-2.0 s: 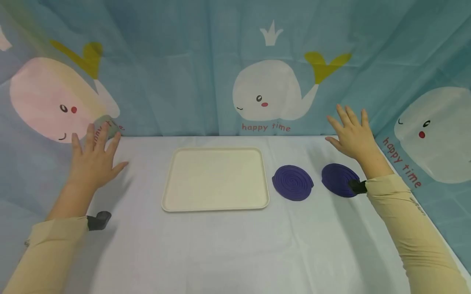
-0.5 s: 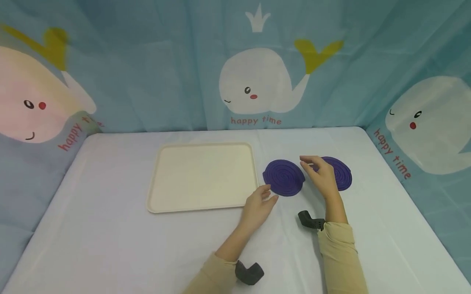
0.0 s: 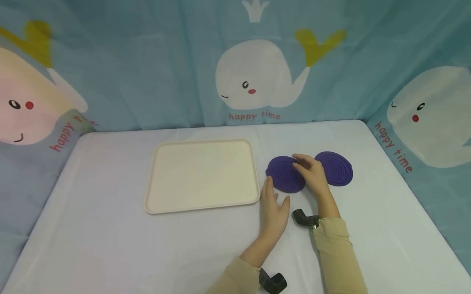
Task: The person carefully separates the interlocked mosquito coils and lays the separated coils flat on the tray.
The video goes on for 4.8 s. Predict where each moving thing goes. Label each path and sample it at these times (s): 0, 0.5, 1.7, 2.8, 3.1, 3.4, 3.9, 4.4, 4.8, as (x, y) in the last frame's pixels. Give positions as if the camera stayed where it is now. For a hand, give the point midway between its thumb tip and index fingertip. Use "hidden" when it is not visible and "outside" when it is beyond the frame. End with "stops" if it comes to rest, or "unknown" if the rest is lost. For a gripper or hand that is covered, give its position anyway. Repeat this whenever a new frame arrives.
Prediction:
purple spiral mosquito coil: (286, 174) (294, 176) (285, 163) (241, 148) (230, 146) (222, 146) (218, 148) (222, 151) (222, 151)
purple spiral mosquito coil: (286, 174) (294, 176) (285, 163) (241, 148) (230, 146) (222, 146) (218, 148) (222, 151) (222, 151)
left hand: (274, 187) (283, 183) (270, 163) (227, 143) (216, 143) (208, 143) (203, 144) (207, 146) (208, 146)
right hand: (290, 161) (293, 162) (292, 158) (252, 145) (239, 143) (227, 145) (221, 146) (223, 150) (223, 150)

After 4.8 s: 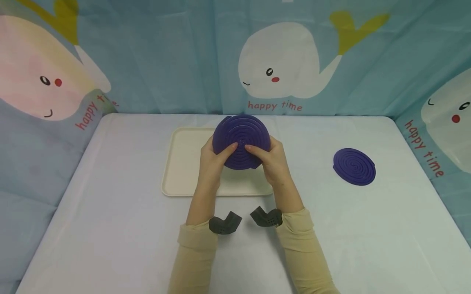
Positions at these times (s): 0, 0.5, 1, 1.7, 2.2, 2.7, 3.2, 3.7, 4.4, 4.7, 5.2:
left hand: (228, 136) (228, 136) (229, 137) (235, 141) (236, 143) (237, 142) (232, 139) (233, 140) (232, 140) (235, 145) (237, 147)
right hand: (243, 141) (244, 140) (244, 141) (248, 138) (250, 138) (251, 138) (250, 136) (251, 136) (250, 139) (251, 139) (254, 142)

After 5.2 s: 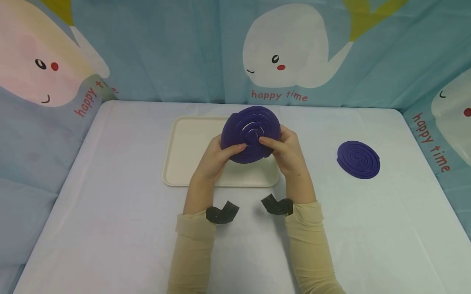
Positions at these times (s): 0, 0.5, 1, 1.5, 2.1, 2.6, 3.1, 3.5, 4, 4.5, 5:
left hand: (240, 139) (240, 135) (238, 133) (239, 133) (239, 134) (240, 136) (240, 135) (237, 134) (235, 132) (230, 132) (228, 129)
right hand: (257, 134) (258, 133) (257, 133) (258, 132) (258, 132) (259, 131) (263, 128) (265, 126) (263, 128) stops

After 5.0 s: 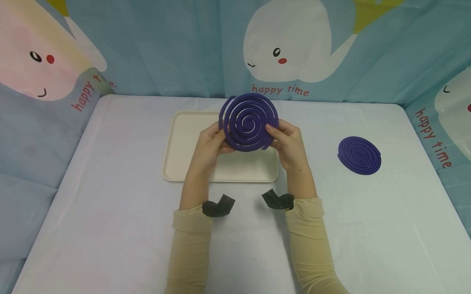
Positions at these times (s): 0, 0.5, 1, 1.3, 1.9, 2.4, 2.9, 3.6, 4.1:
purple spiral mosquito coil: (248, 123) (247, 122) (247, 121) (247, 123) (248, 123) (248, 124) (245, 125) (241, 130) (241, 130)
purple spiral mosquito coil: (249, 123) (248, 122) (249, 121) (248, 123) (248, 123) (248, 124) (246, 125) (243, 130) (242, 130)

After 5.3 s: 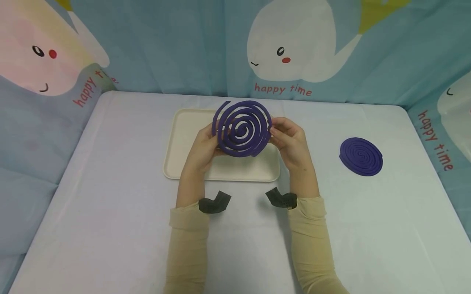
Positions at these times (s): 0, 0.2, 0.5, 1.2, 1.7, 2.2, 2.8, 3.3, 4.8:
purple spiral mosquito coil: (240, 129) (239, 129) (237, 130) (232, 130) (226, 126) (216, 123) (214, 131) (212, 134) (211, 135)
purple spiral mosquito coil: (244, 129) (245, 130) (246, 130) (245, 129) (245, 124) (252, 120) (253, 128) (252, 131) (255, 135)
left hand: (226, 127) (226, 127) (224, 128) (220, 127) (215, 123) (205, 122) (205, 132) (203, 136) (198, 126)
right hand: (266, 126) (266, 126) (266, 127) (262, 125) (264, 125) (268, 124) (267, 129) (267, 130) (288, 131)

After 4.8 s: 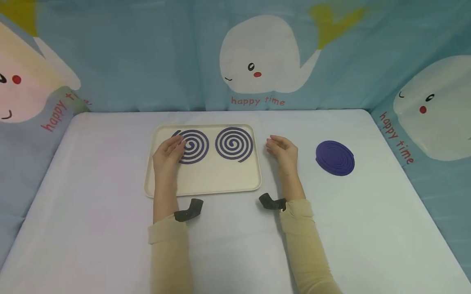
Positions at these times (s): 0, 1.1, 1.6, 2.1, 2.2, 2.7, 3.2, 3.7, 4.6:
purple interlocked mosquito coil pair: (335, 158) (335, 158) (336, 158) (337, 159) (337, 160) (335, 165) (325, 166) (307, 159) (254, 147)
left hand: (176, 140) (302, 164) (315, 161) (314, 160) (315, 160) (320, 167) (316, 166) (295, 160) (241, 146)
right hand: (265, 139) (347, 157) (354, 160) (355, 161) (354, 161) (350, 161) (339, 162) (321, 157) (265, 146)

